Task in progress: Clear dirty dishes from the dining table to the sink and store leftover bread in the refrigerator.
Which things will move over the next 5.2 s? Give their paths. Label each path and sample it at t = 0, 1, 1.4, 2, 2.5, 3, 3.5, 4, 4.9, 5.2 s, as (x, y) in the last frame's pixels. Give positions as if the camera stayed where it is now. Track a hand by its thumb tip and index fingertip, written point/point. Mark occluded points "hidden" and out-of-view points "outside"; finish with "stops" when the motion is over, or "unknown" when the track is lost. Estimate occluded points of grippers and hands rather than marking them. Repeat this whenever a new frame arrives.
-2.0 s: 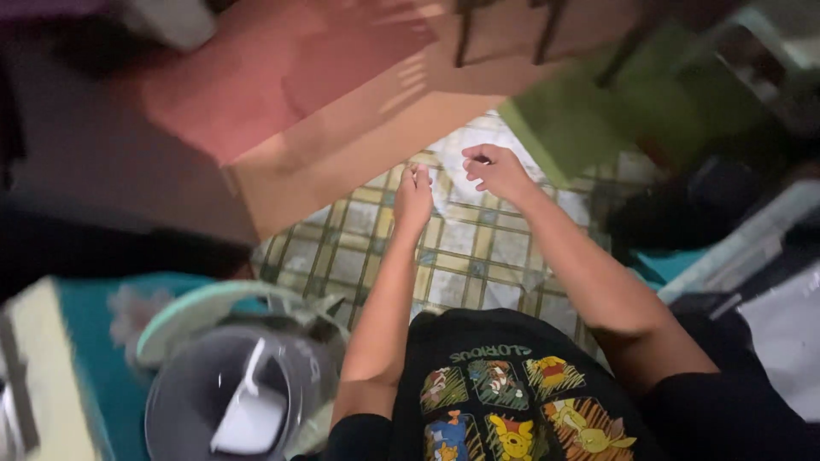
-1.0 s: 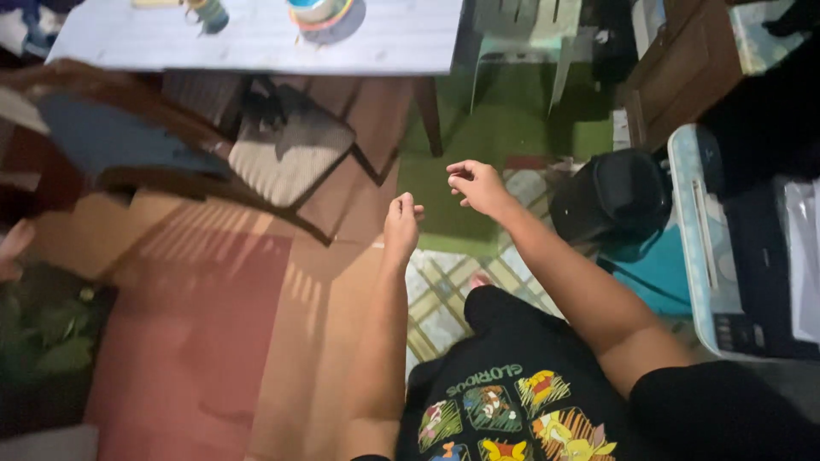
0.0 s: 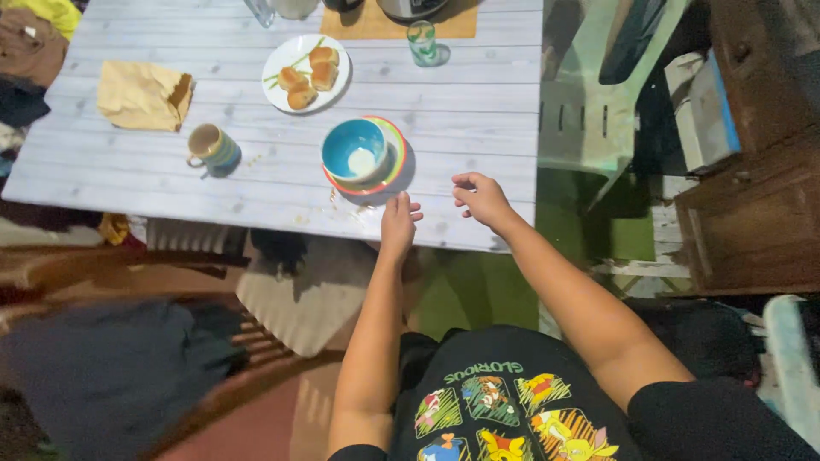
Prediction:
beige ceramic mug: (210, 146) (210, 146) (210, 146) (232, 172) (272, 146) (343, 89) (380, 85) (431, 116) (678, 430) outside
green drinking glass: (423, 44) (423, 44) (423, 44) (423, 44) (423, 44) (430, 30) (429, 58) (454, 140) outside outside
stack of blue bowl and colorful plates: (363, 154) (390, 166) (385, 172) (386, 165) (386, 165) (386, 165) (386, 165) (386, 165) (386, 165) hidden
left hand: (403, 194)/(411, 197) (316, 150)/(323, 158) (230, 160)/(218, 156) (234, 188)/(230, 194) (273, 168)/(279, 172) (335, 112)/(340, 120) (372, 107)/(375, 116) (409, 139)/(411, 149) (630, 422)/(616, 419) outside
right hand: (453, 190)/(451, 181) (427, 174)/(435, 166) (423, 179)/(427, 170) (425, 156)/(436, 144) (427, 84)/(455, 63) (423, 60)/(463, 23) (426, 86)/(458, 61) (444, 166)/(487, 152) outside outside

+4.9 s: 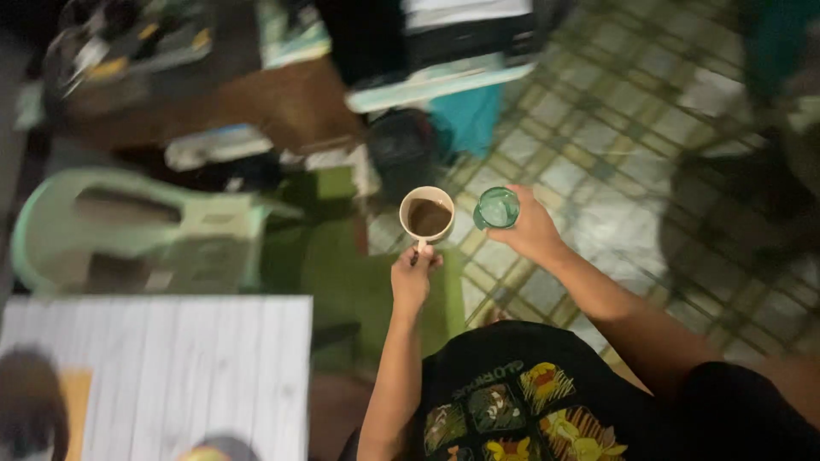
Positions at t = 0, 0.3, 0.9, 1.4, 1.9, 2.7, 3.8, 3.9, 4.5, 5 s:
beige ceramic mug: (427, 214) (540, 152) (721, 25) outside outside outside outside outside outside outside
green drinking glass: (496, 209) (630, 152) outside outside outside outside outside outside outside outside
left hand: (428, 247)/(432, 253) (525, 184)/(527, 189) (682, 55)/(675, 68) outside outside outside outside outside outside outside
right hand: (485, 232)/(503, 186) (604, 177)/(645, 138) (776, 62)/outside outside outside outside outside outside outside outside

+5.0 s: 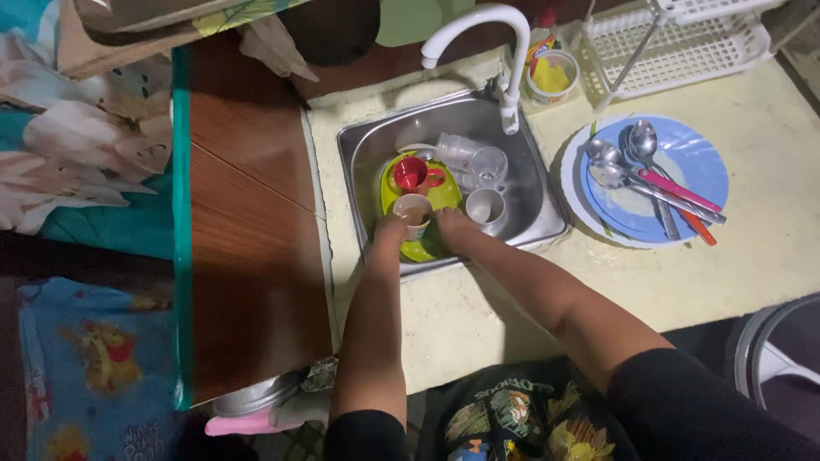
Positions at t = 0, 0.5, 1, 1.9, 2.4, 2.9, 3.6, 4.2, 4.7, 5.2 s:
left hand: (417, 217)/(405, 218) (428, 213)/(422, 213) (491, 225)/(493, 220) outside outside outside outside outside outside unknown
right hand: (444, 230)/(439, 215) (460, 231)/(456, 210) (518, 240)/(526, 206) outside outside outside outside outside outside unknown

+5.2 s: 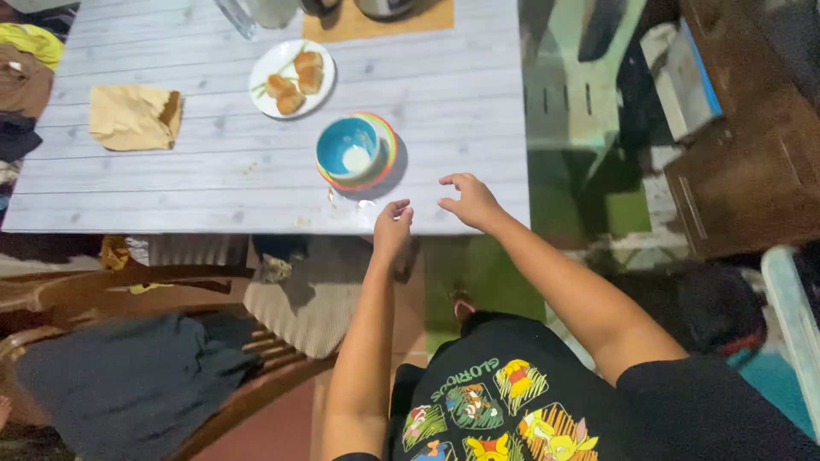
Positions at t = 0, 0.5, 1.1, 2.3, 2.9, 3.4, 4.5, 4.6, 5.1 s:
stack of blue bowl and colorful plates: (355, 151) (355, 151) (367, 161) (374, 167) (400, 151) (463, 176) outside outside outside
left hand: (410, 209)/(406, 202) (356, 169)/(355, 165) (303, 151)/(307, 147) (329, 149)/(334, 162) (359, 120)/(361, 132) (436, 131)/(433, 141) (739, 449)/(712, 441) outside outside
right hand: (440, 203)/(442, 182) (391, 156)/(392, 137) (395, 152)/(410, 129) (398, 159)/(401, 152) (435, 154)/(439, 142) (492, 204)/(503, 191) outside outside outside

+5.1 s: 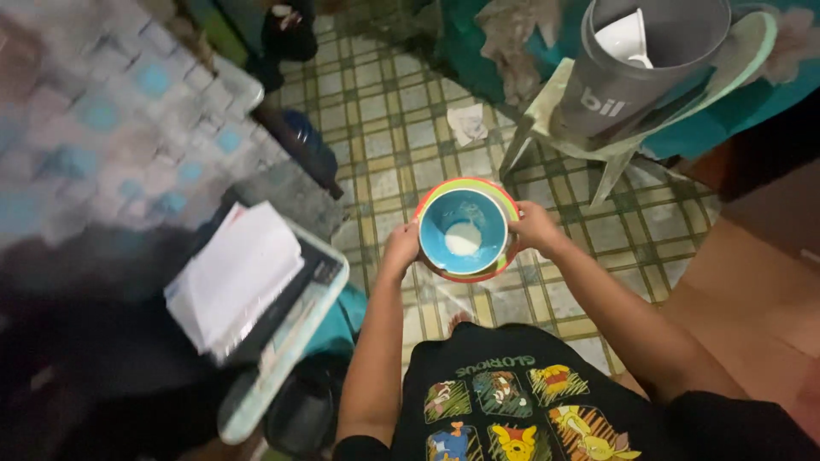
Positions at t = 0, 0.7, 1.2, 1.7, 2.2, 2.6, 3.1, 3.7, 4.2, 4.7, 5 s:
stack of blue bowl and colorful plates: (465, 229) (495, 71) outside outside outside outside outside outside outside outside outside
left hand: (415, 220)/(420, 233) (452, 79)/(452, 94) (464, 7)/(468, 15) outside outside outside outside outside outside outside outside
right hand: (504, 225)/(503, 209) (531, 91)/(535, 85) (542, 11)/(547, 4) outside outside outside outside outside outside outside outside

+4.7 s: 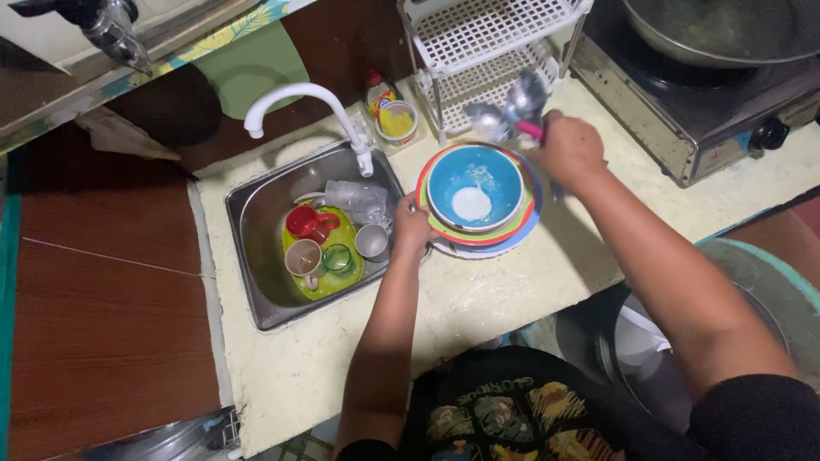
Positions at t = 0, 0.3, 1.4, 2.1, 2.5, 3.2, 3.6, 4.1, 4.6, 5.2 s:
bunch of spoons and cutlery: (525, 123) (495, 172) (505, 182) (507, 179) (504, 179) (510, 176) (510, 176) hidden hidden hidden
left hand: (428, 205)/(420, 192) (431, 205)/(425, 194) (429, 208)/(425, 190) (427, 201)/(408, 186) (426, 203)/(405, 181) (549, 263)/(552, 243) (732, 385)/(729, 382) outside outside outside
right hand: (531, 151)/(550, 136) (518, 191)/(523, 171) (491, 189)/(491, 184) (481, 180)/(477, 176) (475, 183)/(469, 181) (588, 267)/(585, 250) (799, 430)/(807, 432) outside outside outside

